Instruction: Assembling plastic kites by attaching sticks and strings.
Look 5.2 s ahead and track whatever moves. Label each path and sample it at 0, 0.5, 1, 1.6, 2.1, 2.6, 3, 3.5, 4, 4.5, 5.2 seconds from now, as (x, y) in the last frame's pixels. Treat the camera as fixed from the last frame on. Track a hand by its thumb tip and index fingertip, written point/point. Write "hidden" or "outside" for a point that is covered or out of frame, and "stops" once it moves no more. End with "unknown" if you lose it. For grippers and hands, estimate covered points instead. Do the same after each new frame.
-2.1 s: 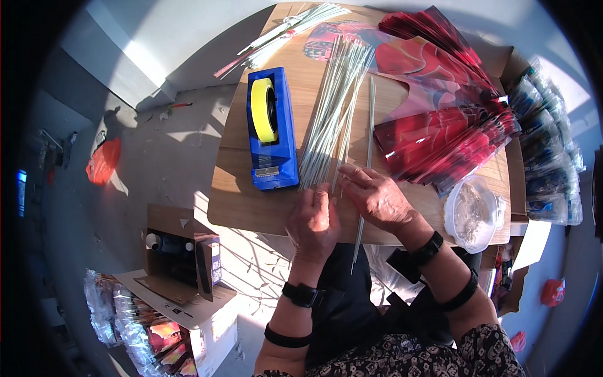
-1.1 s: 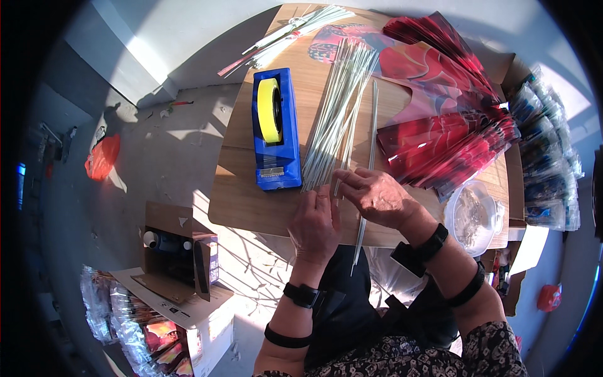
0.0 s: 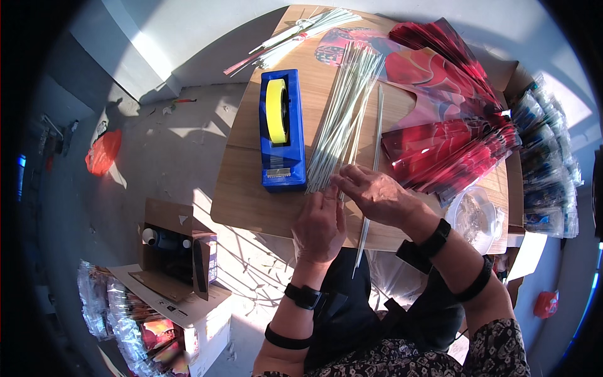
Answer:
left hand: (340, 203)/(336, 187) (339, 202)/(333, 185) (340, 204)/(335, 185) (338, 204)/(330, 184) (338, 203)/(326, 183) (338, 202)/(325, 183) (335, 202)/(323, 182) (337, 202)/(326, 183) (336, 201)/(325, 183) (337, 201)/(325, 182) (338, 201)/(329, 184)

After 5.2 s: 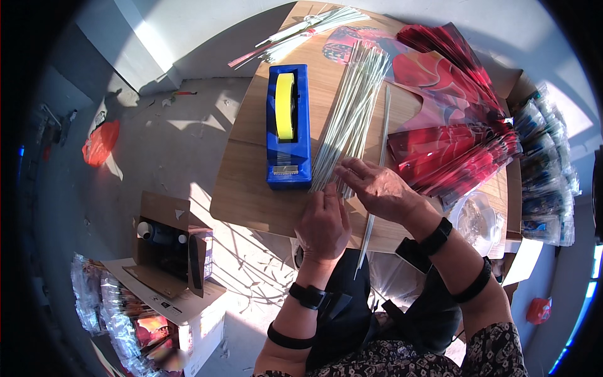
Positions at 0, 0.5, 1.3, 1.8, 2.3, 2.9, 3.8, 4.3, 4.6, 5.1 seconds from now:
right hand: (360, 185)/(341, 169) (360, 186)/(343, 171) (359, 186)/(342, 172) (359, 188)/(345, 175) (358, 182)/(338, 163) (362, 184)/(342, 170) (362, 179)/(342, 162) (362, 173)/(340, 155) stops

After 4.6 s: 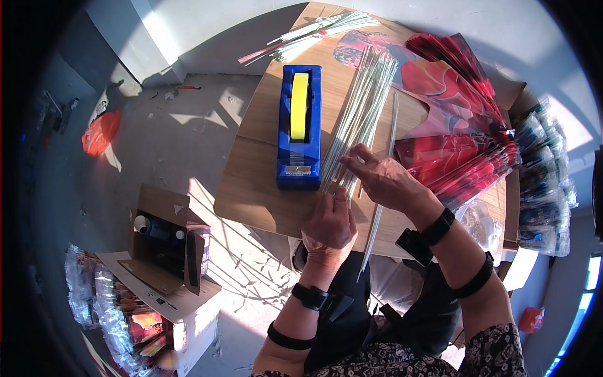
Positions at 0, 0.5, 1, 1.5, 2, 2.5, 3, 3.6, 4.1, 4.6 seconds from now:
left hand: (346, 204)/(342, 189) (345, 203)/(342, 190) (345, 205)/(338, 183) (345, 204)/(339, 185) (345, 206)/(339, 186) (345, 206)/(339, 186) (344, 205)/(338, 185) (344, 206)/(339, 186) (342, 207)/(338, 188) (360, 208)/(340, 197)
right hand: (367, 176)/(346, 158) (367, 175)/(347, 159) (366, 171)/(346, 157) (363, 170)/(346, 158) (362, 169)/(342, 158) (362, 167)/(338, 153) (361, 169)/(338, 154) (358, 166)/(346, 157) (360, 166)/(336, 152) (376, 191)/(371, 177)

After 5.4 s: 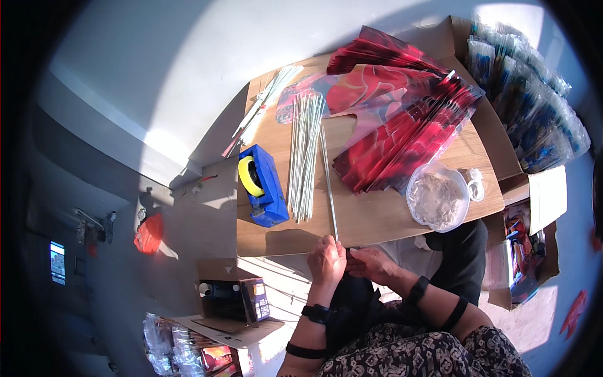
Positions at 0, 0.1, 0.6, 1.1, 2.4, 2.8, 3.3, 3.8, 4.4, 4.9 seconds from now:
small bunch of long white sticks: (331, 200) (335, 199) (334, 202) (351, 170) (281, 96) (322, 89) (322, 89) (322, 89) hidden hidden
clear plastic bowl of small connectors: (437, 197) (437, 197) (437, 197) (437, 197) (437, 197) (437, 197) (447, 205) (473, 209) (530, 244) (527, 255)
left hand: (338, 244)/(332, 245) (342, 251)/(337, 251) (335, 231)/(340, 238) (364, 222)/(372, 225) (273, 101)/(267, 101) (369, 159)/(361, 163) (395, 207)/(393, 218) (437, 210)/(425, 224) (367, 207)/(364, 216) (363, 206)/(355, 211)
right hand: (351, 251)/(346, 258) (348, 246)/(342, 253) (343, 262)/(338, 268) (392, 229)/(374, 237) (382, 268)/(374, 268) (452, 231)/(447, 244) (456, 229)/(453, 235) (479, 238)/(474, 245) (522, 270)/(520, 273) (515, 269)/(514, 269)

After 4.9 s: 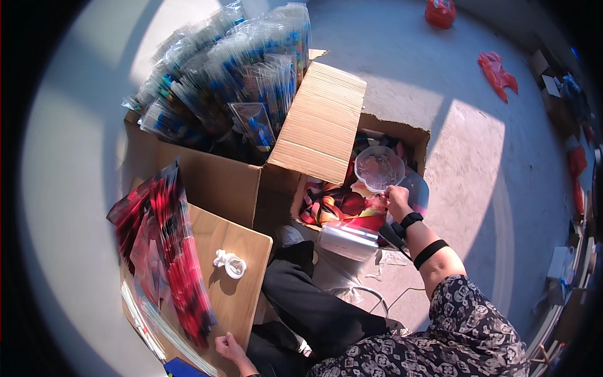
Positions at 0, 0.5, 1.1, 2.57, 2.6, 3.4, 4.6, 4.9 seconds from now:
clear plastic bowl of small connectors: (380, 169) (367, 169) (360, 175) (345, 185) stops
small white cup with crumpled wrap: (234, 266) (234, 266) (234, 266) (364, 174) (363, 173) (364, 179) (355, 186) (355, 186)
left hand: (227, 333)/(228, 340) (228, 334)/(230, 341) (238, 332)/(239, 338) (238, 324)/(229, 320) (238, 324)/(228, 321) (240, 325)/(229, 321) (189, 295)/(171, 294) unknown
right hand: (386, 190)/(386, 192) (376, 188)/(375, 193) (381, 183)/(383, 189) (362, 182)/(370, 163) (361, 181)/(368, 161) (369, 189)/(370, 175) (229, 323)/(204, 301) (220, 302)/(192, 282)

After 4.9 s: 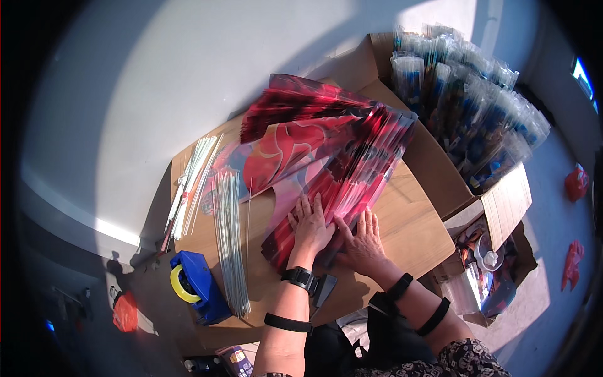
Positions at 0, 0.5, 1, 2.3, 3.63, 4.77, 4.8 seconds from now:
large bunch of thin white sticks: (230, 240) (230, 240) (230, 240) (228, 231) (221, 225) stops
red cartoon-printed plastic kite sheet: (330, 172) (337, 178) (324, 184) (372, 224) (344, 251) (340, 268) (340, 267)
right hand: (336, 255)/(338, 216) (352, 240)/(351, 212) (355, 227)/(362, 204) (450, 272)/(446, 264) (412, 283)/(409, 277) (388, 307)/(387, 296) (391, 307)/(391, 295)

